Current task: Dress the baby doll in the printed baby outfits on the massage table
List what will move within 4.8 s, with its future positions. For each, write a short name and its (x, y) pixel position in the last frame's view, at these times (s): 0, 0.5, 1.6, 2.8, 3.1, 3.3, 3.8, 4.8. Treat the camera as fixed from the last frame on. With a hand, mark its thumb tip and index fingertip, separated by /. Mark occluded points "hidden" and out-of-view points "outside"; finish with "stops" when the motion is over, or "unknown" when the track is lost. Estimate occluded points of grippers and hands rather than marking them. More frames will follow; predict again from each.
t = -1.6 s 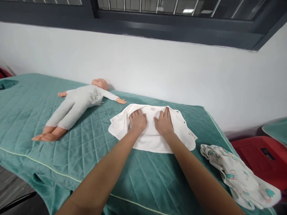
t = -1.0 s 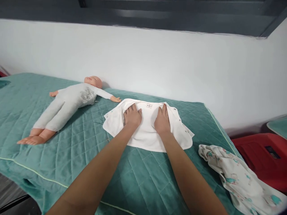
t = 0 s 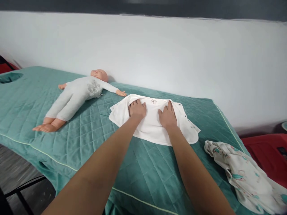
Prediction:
left hand: (144, 102)/(138, 100) (142, 102)/(137, 99) (141, 103)/(136, 102) (149, 108)/(145, 103) (151, 108)/(150, 103) (151, 107)/(149, 102) (151, 109)/(151, 104) (139, 126)/(141, 120)
right hand: (161, 110)/(165, 106) (161, 110)/(165, 102) (157, 110)/(159, 105) (154, 110)/(157, 105) (154, 110)/(154, 106) (154, 110)/(155, 106) (153, 109)/(155, 105) (150, 128)/(153, 119)

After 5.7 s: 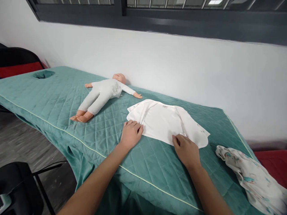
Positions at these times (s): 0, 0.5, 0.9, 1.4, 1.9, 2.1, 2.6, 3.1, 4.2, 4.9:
left hand: (142, 125)/(139, 132) (131, 109)/(128, 109) (127, 98)/(126, 99) (126, 99)/(127, 97) (136, 117)/(132, 118) (135, 119)/(135, 120) (132, 117)/(132, 119) (129, 118)/(129, 122) (127, 121)/(128, 114) (129, 120)/(129, 118)
right hand: (174, 136)/(177, 144) (161, 123)/(160, 122) (146, 111)/(149, 106) (146, 112)/(149, 106) (144, 115)/(148, 109) (144, 117)/(148, 110) (140, 126)/(143, 117) (146, 113)/(147, 108) (155, 130)/(154, 120) (202, 122)/(203, 125)

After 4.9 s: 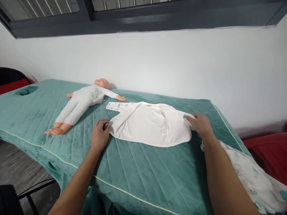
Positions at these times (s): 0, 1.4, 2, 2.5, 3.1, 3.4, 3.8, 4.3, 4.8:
left hand: (108, 125)/(110, 123) (165, 115)/(166, 108) (166, 115)/(167, 110) (159, 109)/(157, 103) (160, 108)/(160, 102) (159, 106)/(160, 102) (159, 103)/(158, 103) (165, 104)/(164, 111) (173, 114)/(168, 105)
right hand: (186, 116)/(188, 119) (196, 112)/(197, 111) (192, 116)/(194, 111) (172, 113)/(173, 108) (161, 122)/(161, 112) (165, 122)/(161, 112) (170, 117)/(169, 108) (180, 116)/(181, 114) (184, 117)/(184, 115)

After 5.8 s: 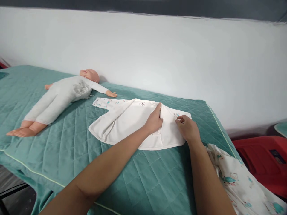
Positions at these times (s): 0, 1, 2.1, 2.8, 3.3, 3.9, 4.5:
left hand: (161, 120)/(160, 102) (161, 117)/(162, 107) (131, 107)/(131, 103) (131, 107)/(131, 101) (132, 107)/(132, 105) (135, 116)/(132, 109) (126, 152)/(128, 137)
right hand: (178, 120)/(177, 118) (183, 117)/(182, 115) (145, 111)/(154, 106) (146, 111)/(157, 103) (145, 111)/(153, 108) (138, 117)/(146, 111) (143, 149)/(146, 135)

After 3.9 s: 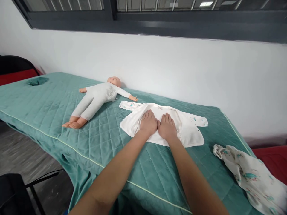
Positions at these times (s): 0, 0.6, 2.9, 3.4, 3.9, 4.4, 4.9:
white baby shirt with printed sleeves: (159, 124) (159, 127) (159, 127) (159, 127) (159, 127) (146, 127) (145, 127)
baby doll with white cloth body: (99, 94) (99, 94) (109, 91) (164, 107) (165, 114) stops
left hand: (156, 119)/(152, 112) (154, 147)/(154, 136) (97, 86)/(102, 92) (152, 107)/(156, 105) unknown
right hand: (159, 119)/(164, 115) (167, 146)/(168, 135) unknown

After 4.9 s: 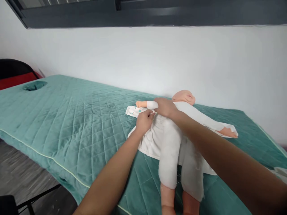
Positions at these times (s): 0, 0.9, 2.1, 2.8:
white baby shirt with printed sleeves: (157, 137) (165, 136) (165, 134) (163, 134)
baby doll with white cloth body: (181, 124) (199, 130) (197, 127) (194, 127)
left hand: (154, 113)/(154, 116) (146, 109)/(145, 110) (150, 113)/(149, 115) (156, 117)/(154, 118)
right hand: (156, 109)/(154, 105) (162, 115)/(164, 113) (189, 110)/(191, 103) (215, 123)/(217, 118)

